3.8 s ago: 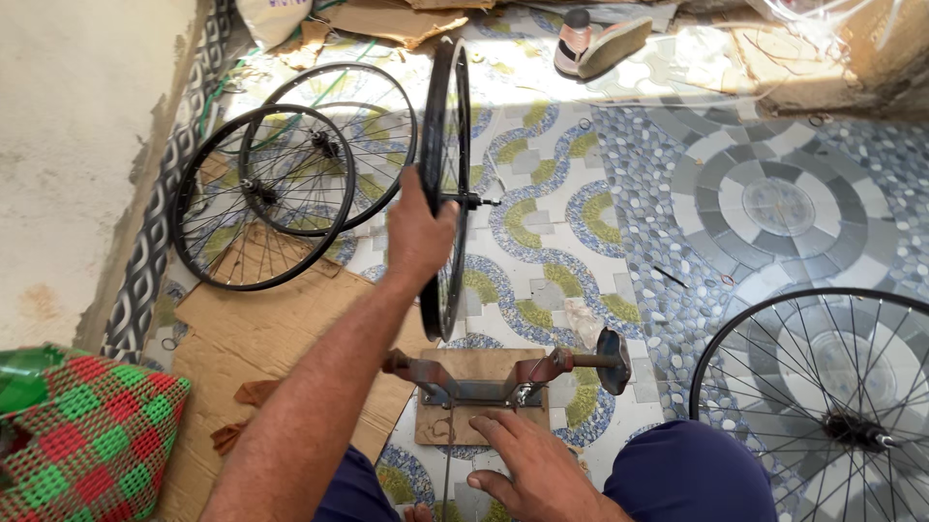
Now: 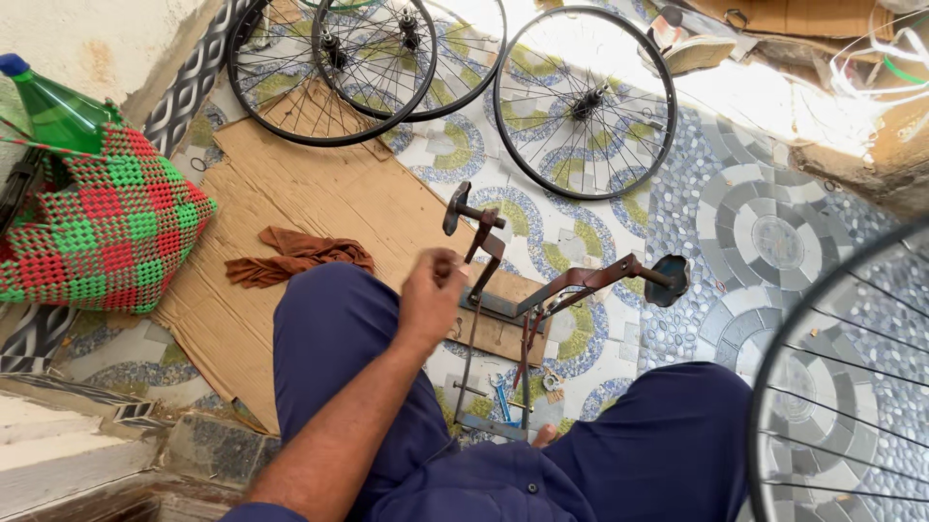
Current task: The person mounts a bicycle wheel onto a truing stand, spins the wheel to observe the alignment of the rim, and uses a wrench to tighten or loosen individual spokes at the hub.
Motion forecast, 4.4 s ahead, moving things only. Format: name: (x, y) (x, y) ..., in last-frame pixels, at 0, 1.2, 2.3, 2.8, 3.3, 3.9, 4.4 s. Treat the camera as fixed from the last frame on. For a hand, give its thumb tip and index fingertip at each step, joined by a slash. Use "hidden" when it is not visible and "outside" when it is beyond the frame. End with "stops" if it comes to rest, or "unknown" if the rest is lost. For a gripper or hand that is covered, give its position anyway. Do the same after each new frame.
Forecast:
black bicycle wheel with sprocket: (856, 384) (650, 263) (592, 246) (594, 244) (592, 244) stops
metal truing stand: (508, 304) (497, 290) (493, 293) stops
left hand: (464, 266)/(454, 255) (465, 287)/(463, 293) (493, 345)/(477, 323) (491, 344)/(476, 322) stops
right hand: outside/(927, 432) (651, 275)/(614, 267) (578, 249)/(563, 268) (577, 251)/(562, 266) (576, 251)/(559, 268) stops

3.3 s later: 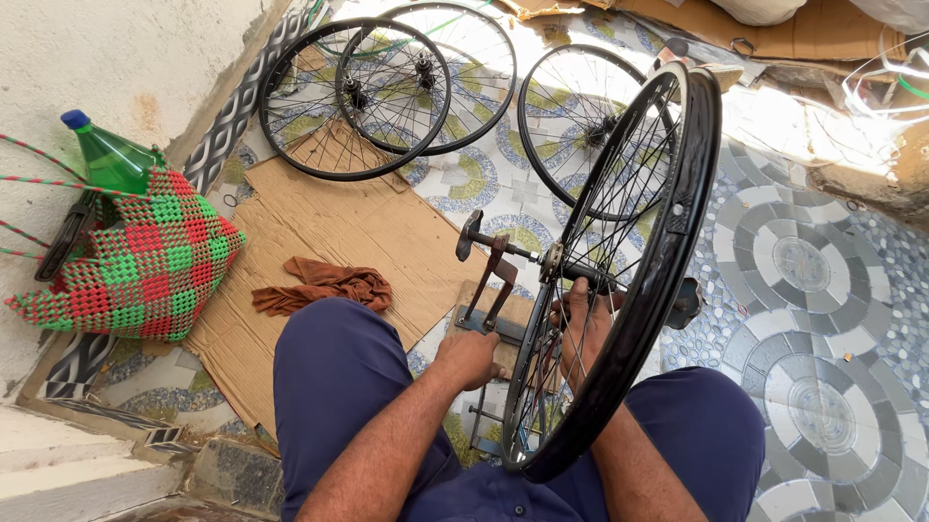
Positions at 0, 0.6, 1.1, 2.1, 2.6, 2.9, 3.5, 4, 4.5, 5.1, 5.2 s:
black bicycle wheel with sprocket: (601, 276) (595, 277) (598, 275) (600, 272) (594, 278) (586, 291) (581, 287) (581, 282) (579, 281) (572, 278) (573, 275)
left hand: (504, 371)/(489, 349) (502, 373)/(488, 348) (500, 370)/(483, 348) (500, 369)/(484, 348) (492, 292)/(484, 288) (562, 247)/(538, 205) (573, 259)/(555, 226) (567, 251)/(552, 223) stops
right hand: (584, 281)/(569, 299) (574, 283)/(562, 304) (580, 283)/(567, 303) (583, 282)/(567, 299) (575, 284)/(559, 301) (570, 289)/(554, 303) (554, 297)/(543, 310) (673, 342)/(695, 295) (667, 330)/(667, 296) (674, 334)/(668, 300) (670, 337)/(670, 301)

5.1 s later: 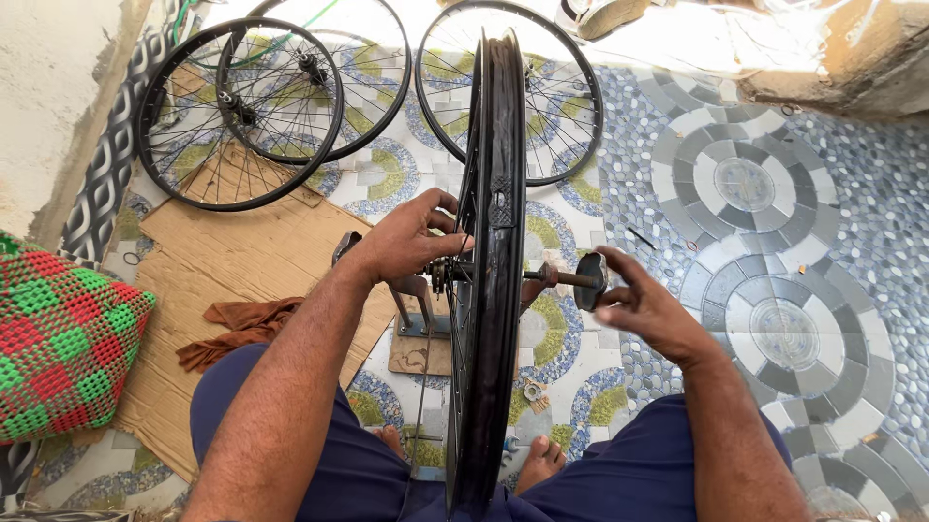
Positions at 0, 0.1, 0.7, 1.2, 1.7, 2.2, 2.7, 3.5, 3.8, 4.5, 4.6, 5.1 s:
black bicycle wheel with sprocket: (485, 271) (485, 268) (487, 280) (503, 268) stops
metal truing stand: (436, 325) (434, 321) (435, 332) (436, 324) (438, 327) (451, 326) (455, 319) (442, 320) stops
left hand: (469, 242)/(453, 208) (468, 241)/(453, 208) (451, 232)/(421, 199) (423, 232)/(393, 213) (419, 233)/(388, 220) (425, 232)/(394, 217) (424, 228)/(394, 213) (428, 231)/(400, 217) (428, 228)/(400, 215) (425, 231)/(398, 218) stops
right hand: (615, 296)/(607, 257) (612, 300)/(609, 257) (574, 301)/(594, 265) (576, 244)/(601, 229) (568, 256)/(586, 238) (578, 250)/(592, 236) (582, 240)/(592, 234) (573, 252)/(587, 242) (564, 240)/(567, 257) (582, 238)/(591, 242) (581, 243)/(589, 245) (573, 254)/(583, 250)

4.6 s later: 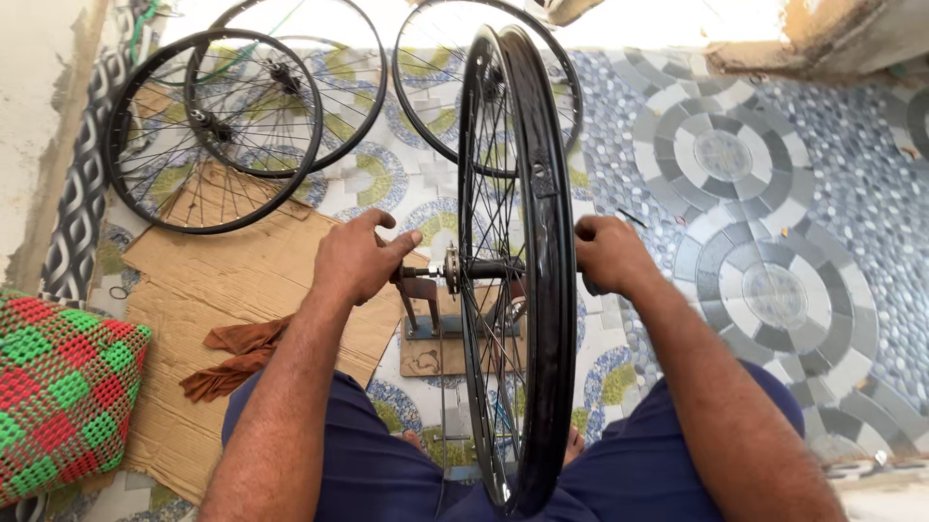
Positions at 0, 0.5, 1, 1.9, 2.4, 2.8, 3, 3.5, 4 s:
metal truing stand: (451, 325) (445, 330) (442, 332) (436, 335) (446, 335) (448, 336) (450, 328) (434, 338) (433, 334)
left hand: (419, 240)/(390, 230) (414, 240)/(384, 230) (413, 239)/(383, 234) (416, 240)/(384, 232) (417, 239)/(388, 231) (409, 239)/(380, 227) (396, 242)/(382, 231) (392, 247)/(374, 252) (414, 256)/(384, 252)
right hand: (573, 239)/(581, 239) (567, 250)/(575, 245) (559, 244)/(567, 234) (558, 256)/(563, 248) (571, 248)/(576, 244) (555, 242)/(573, 262) (562, 261)/(580, 253) (571, 253)/(575, 250) (540, 272)/(547, 259)

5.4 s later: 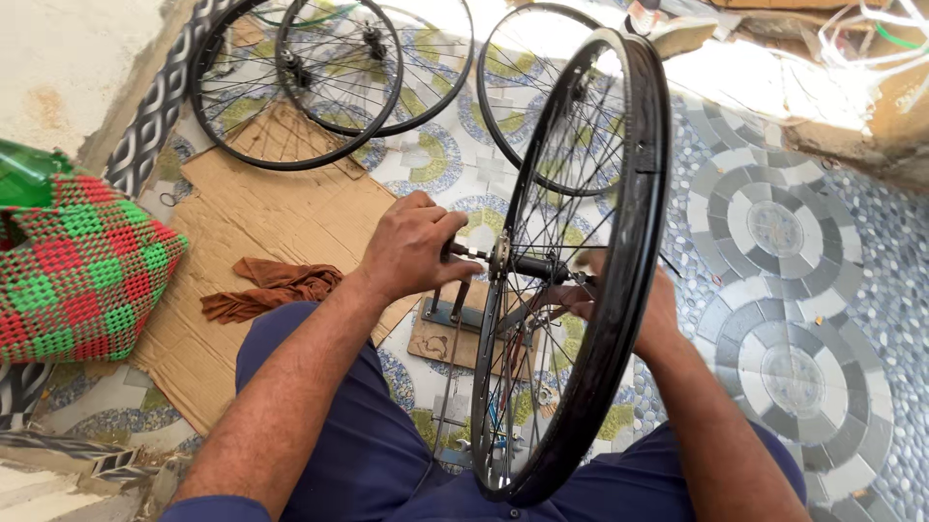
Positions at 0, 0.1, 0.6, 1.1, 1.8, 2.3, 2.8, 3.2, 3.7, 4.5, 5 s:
shiny light blue wrench: (498, 413) (498, 413) (498, 413) (498, 413) (498, 413) (498, 413) (498, 413) (498, 413) (498, 413) (518, 416) (571, 385)
left hand: (477, 260)/(459, 226) (478, 258)/(462, 226) (478, 246)/(465, 225) (476, 243)/(464, 225) (480, 258)/(484, 251) (486, 324)/(458, 286) (519, 430)/(491, 367) (514, 431)/(486, 369) (493, 485)/(502, 403) (475, 348)/(476, 345) (478, 348)/(483, 348)
right hand: (573, 310)/(591, 263) (574, 301)/(595, 256) (569, 301)/(599, 260) (564, 305)/(590, 279) (574, 289)/(584, 270) (569, 291)/(585, 263) (565, 288)/(583, 268) (553, 297)/(586, 279) (701, 276)/(693, 277) (488, 444)/(492, 446) (554, 422)/(551, 421)

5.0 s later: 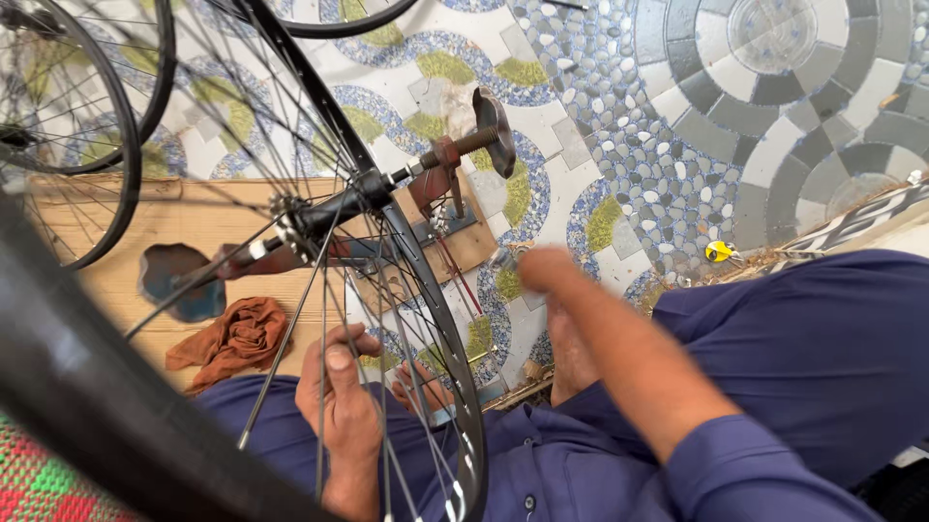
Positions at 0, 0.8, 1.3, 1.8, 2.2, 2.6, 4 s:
black bicycle wheel with sprocket: (331, 215) (230, 326) stops
shiny light blue wrench: (505, 257) hidden hidden outside outside outside (48, 473)
dark blue-handled wrench: hidden hidden hidden (575, 235) (517, 252) (521, 262) (486, 246)
left hand: (334, 352)/(356, 331) outside outside (74, 464)/(96, 440) (121, 350)/(120, 354) (120, 321)/(107, 308) (250, 295)/(253, 291)
right hand: (535, 276)/(535, 274) outside (290, 499)/(294, 454) (539, 276)/(536, 270) (507, 271)/(521, 286) (504, 273)/(514, 280) (505, 286)/(510, 283)

